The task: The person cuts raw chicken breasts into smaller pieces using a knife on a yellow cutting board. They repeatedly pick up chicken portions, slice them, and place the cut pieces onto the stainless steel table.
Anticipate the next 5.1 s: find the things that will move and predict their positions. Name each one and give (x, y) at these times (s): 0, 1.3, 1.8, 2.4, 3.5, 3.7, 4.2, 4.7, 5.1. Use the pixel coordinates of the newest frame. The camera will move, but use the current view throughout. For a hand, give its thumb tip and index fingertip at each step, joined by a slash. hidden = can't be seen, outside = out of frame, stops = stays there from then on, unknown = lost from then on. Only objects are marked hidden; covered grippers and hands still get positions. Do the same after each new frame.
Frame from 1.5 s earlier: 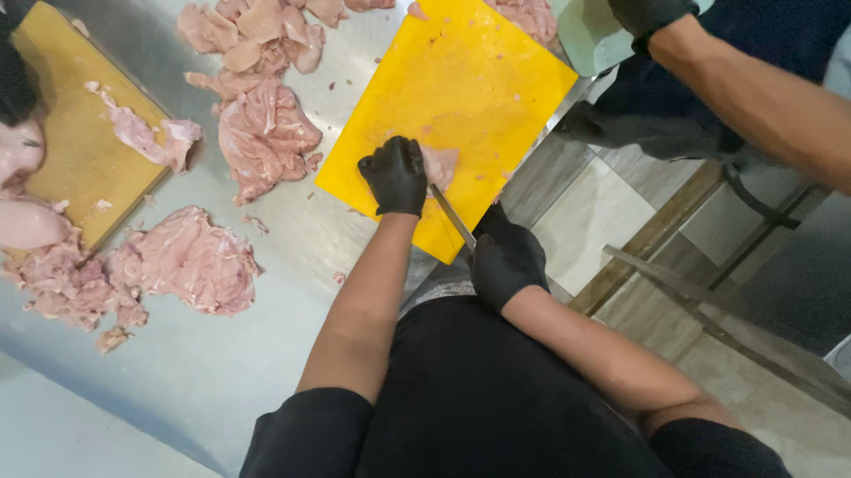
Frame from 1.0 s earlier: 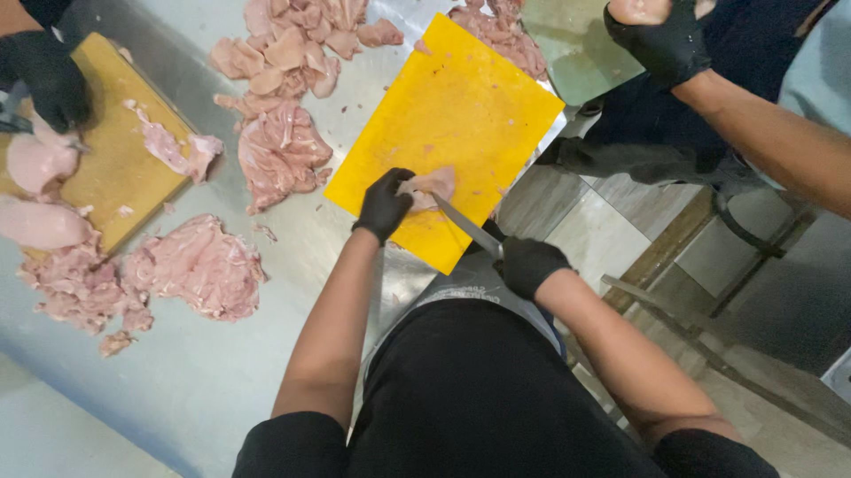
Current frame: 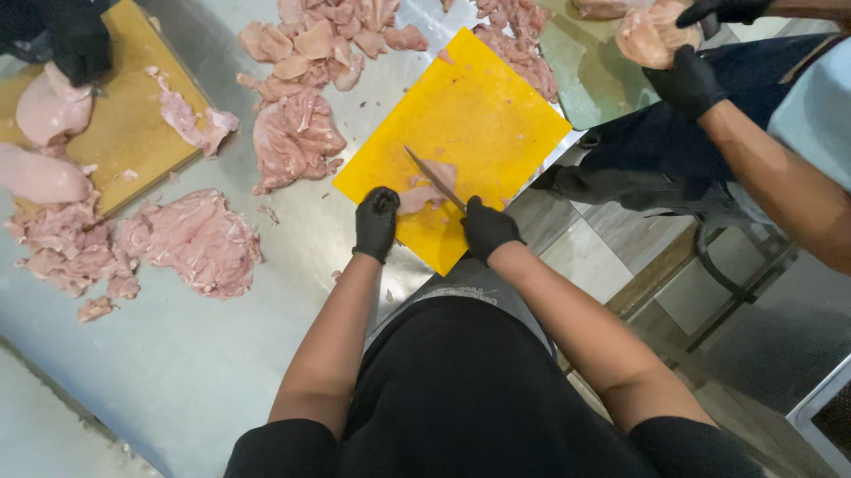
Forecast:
red-handled knife: (441, 183) (527, 249) (534, 244) (528, 234) (545, 228) (560, 218) (465, 194) (428, 154) (465, 205)
large chicken breast: (295, 138) (295, 138) (316, 127) (318, 145) (443, 171) (472, 141) (468, 144) stops
ragged chicken trimming: hidden hidden hidden hidden hidden hidden hidden (424, 185) (368, 158)
left hand: (396, 199)/(395, 195) (473, 196)/(474, 171) (304, 100)/(255, 106) (339, 142)/(316, 130) (461, 150)/(455, 135) (466, 151)/(449, 139) (427, 194)/(419, 194) (427, 191)/(422, 191) (367, 152)/(364, 159)
right hand: (463, 220)/(472, 212) (542, 274)/(542, 276) (549, 273)/(553, 279) (547, 269)/(552, 258) (551, 272)/(546, 266) (558, 254)/(558, 259) (478, 242)/(491, 224) (449, 183)/(455, 181) (488, 217)/(482, 238)

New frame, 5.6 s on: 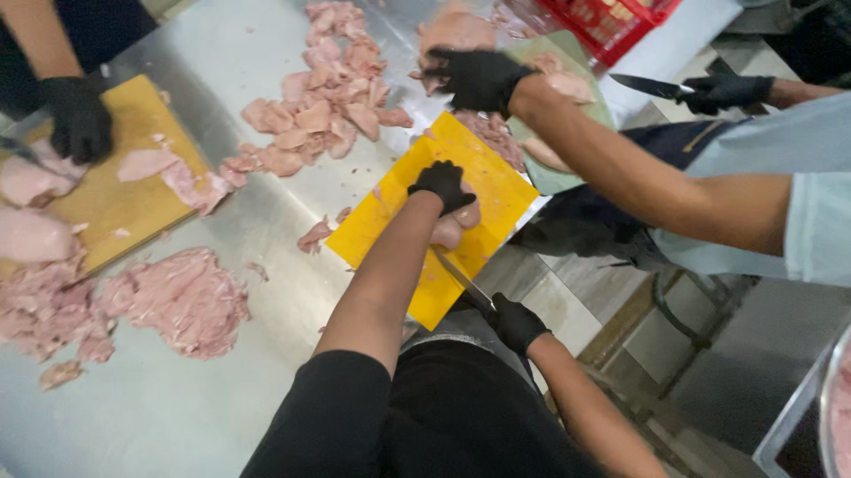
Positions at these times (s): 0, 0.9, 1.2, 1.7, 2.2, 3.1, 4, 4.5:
red-handled knife: (465, 281) (500, 299) (507, 285) (469, 249) (474, 240) (442, 235) (506, 301) (474, 242)
large chicken breast: (456, 215) (451, 186) (450, 188) (452, 187) (449, 203) (454, 203) (456, 205) (444, 219)
left hand: (467, 201)/(463, 177) (422, 208)/(419, 198) (409, 187)/(393, 171) (426, 203)/(414, 208) (440, 237)/(437, 240) (433, 242)/(429, 240) (441, 204)/(408, 181) (436, 222)/(427, 207)
right hand: (490, 300)/(490, 314) (519, 332)/(526, 323) (521, 320)/(523, 318) (479, 297)/(489, 281) (487, 283)/(493, 275) (458, 258)/(470, 248) (543, 329)/(541, 317) (496, 282)/(498, 261)

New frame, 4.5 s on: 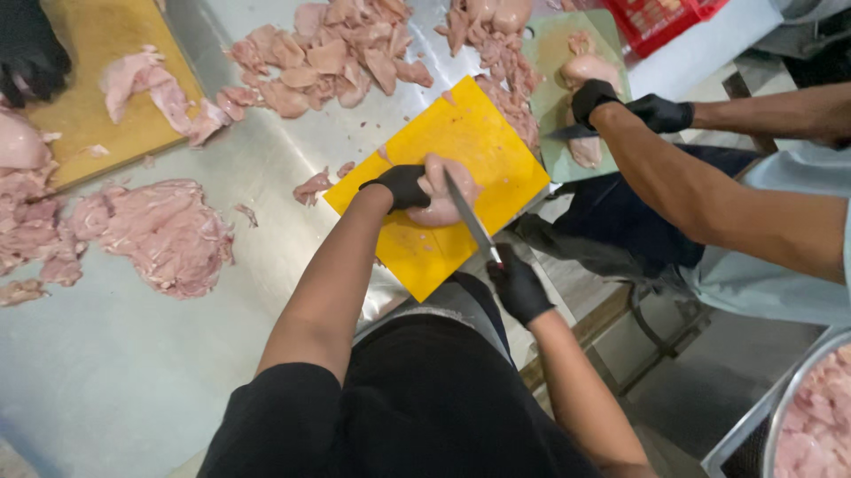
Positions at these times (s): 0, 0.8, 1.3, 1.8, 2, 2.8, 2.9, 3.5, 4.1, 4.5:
red-handled knife: (472, 219) (459, 216) (448, 203) (445, 195) (454, 215) (445, 217) (458, 241) (478, 183) (475, 219) (439, 164)
large chicken breast: (445, 191) (441, 203) (443, 204) (446, 205) (446, 206) (445, 203) (444, 202) (409, 212) (424, 212) (430, 210)
left hand: (437, 193)/(430, 176) (426, 192)/(422, 183) (432, 206)/(432, 189) (431, 198)/(424, 186) (434, 200)/(427, 189) (425, 202)/(416, 190) (423, 201)/(416, 189) (402, 203)/(396, 186) (395, 213)/(382, 205) (425, 213)/(410, 197)
right hand: (488, 263)/(494, 243) (462, 274)/(475, 249) (464, 245)/(477, 233) (461, 233)/(473, 223) (466, 259)/(479, 249) (452, 269)/(457, 249) (461, 280)/(462, 278) (488, 217)/(500, 215) (482, 251)/(488, 250) (456, 202)/(462, 187)

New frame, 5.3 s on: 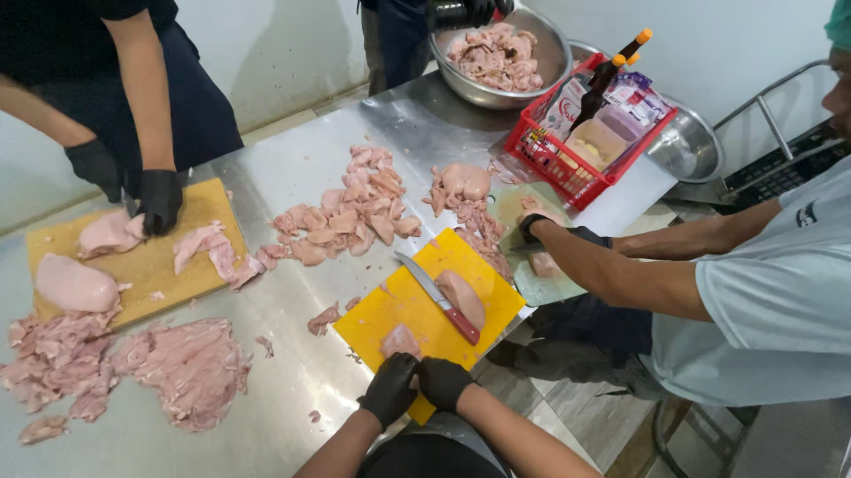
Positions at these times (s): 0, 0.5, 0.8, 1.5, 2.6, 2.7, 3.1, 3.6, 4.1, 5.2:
red-handled knife: (439, 299) (439, 299) (439, 299) (439, 299) (439, 299) (439, 299) (435, 291) (465, 330) (472, 344) (439, 367)
large chicken breast: (402, 347) (396, 353) (399, 351) (410, 355) (369, 294) (369, 294) (364, 291) (401, 278) (408, 331) (431, 334)
left hand: (416, 381)/(419, 371) (392, 368)/(380, 390) (407, 357)/(403, 368) (411, 363)/(413, 365) (407, 343)/(400, 338) (410, 346)/(402, 329) (390, 315)/(385, 285) (385, 306)/(377, 285) (397, 345)/(391, 326) (406, 354)/(401, 340)
right hand: (412, 379)/(422, 376) (394, 390)/(403, 393) (389, 397)/(395, 394) (435, 386)/(431, 386) (415, 361)/(409, 345) (387, 356)/(367, 329) (452, 326)/(457, 308) (476, 374)/(476, 360) (489, 396)/(484, 384) (450, 411)/(458, 404)

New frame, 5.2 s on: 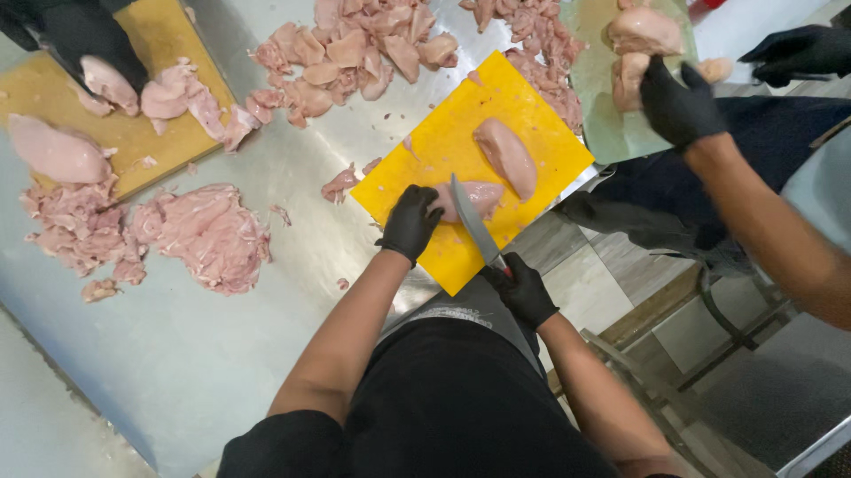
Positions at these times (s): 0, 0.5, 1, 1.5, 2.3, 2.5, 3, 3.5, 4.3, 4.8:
red-handled knife: (476, 228) (450, 200) (453, 229) (437, 232) (439, 226) (429, 218) (489, 277) (549, 234) (461, 221) (440, 214)
large chicken breast: (465, 200) (465, 198) (463, 205) (462, 211) (467, 213) (463, 212) (469, 209) (487, 208) (414, 180) (426, 177)
small chicken slice: hidden hidden hidden hidden hidden hidden (364, 162) (331, 139) stops
left hand: (440, 211)/(434, 197) (428, 206)/(429, 196) (430, 209)/(423, 201) (424, 212)/(421, 208) (440, 242)/(435, 226) (441, 250)/(429, 226) (391, 168)/(367, 158) (480, 226)/(480, 209) (377, 183)/(365, 180) (405, 184)/(398, 186)
right hand: (485, 271)/(495, 263) (459, 241)/(469, 235) (463, 273)/(474, 271) (447, 274)/(456, 265) (469, 265)/(472, 271) (449, 261)/(452, 252) (519, 320)/(516, 284) (549, 276)/(554, 276) (481, 252)/(489, 252) (459, 252)/(470, 251)

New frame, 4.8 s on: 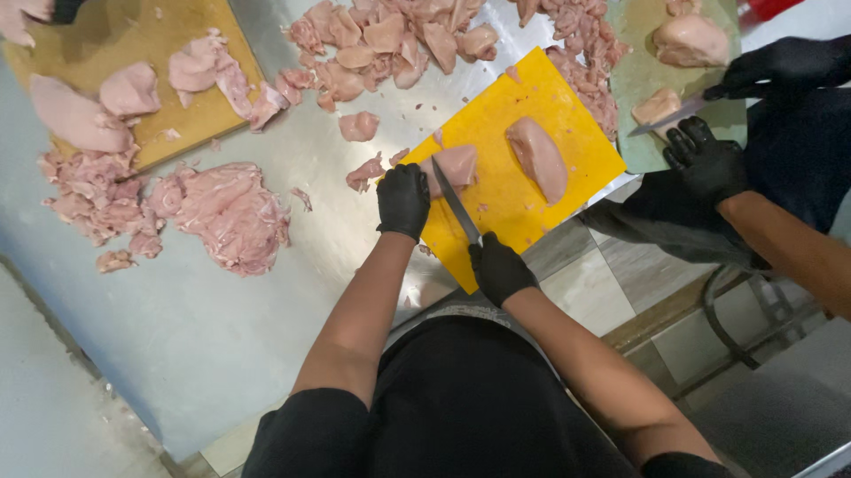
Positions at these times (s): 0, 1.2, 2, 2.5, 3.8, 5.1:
red-handled knife: (459, 210) (455, 242) (485, 214) (432, 202) (521, 212) (525, 215)
large chicken breast: (447, 170) (447, 180) (436, 169) (438, 170) (448, 166) (476, 198)
small chicken slice: hidden hidden hidden (403, 206) (308, 153) (308, 153)
left hand: (424, 176)/(418, 177) (418, 175)/(411, 173) (408, 185)/(401, 168) (413, 206)/(407, 210) (463, 176)/(443, 168) (464, 207)/(470, 205)
right hand: (474, 249)/(485, 248) (475, 282)/(489, 274) (499, 265)/(510, 251) (456, 239)/(465, 227) (525, 252)/(533, 250) (521, 260)/(523, 265)

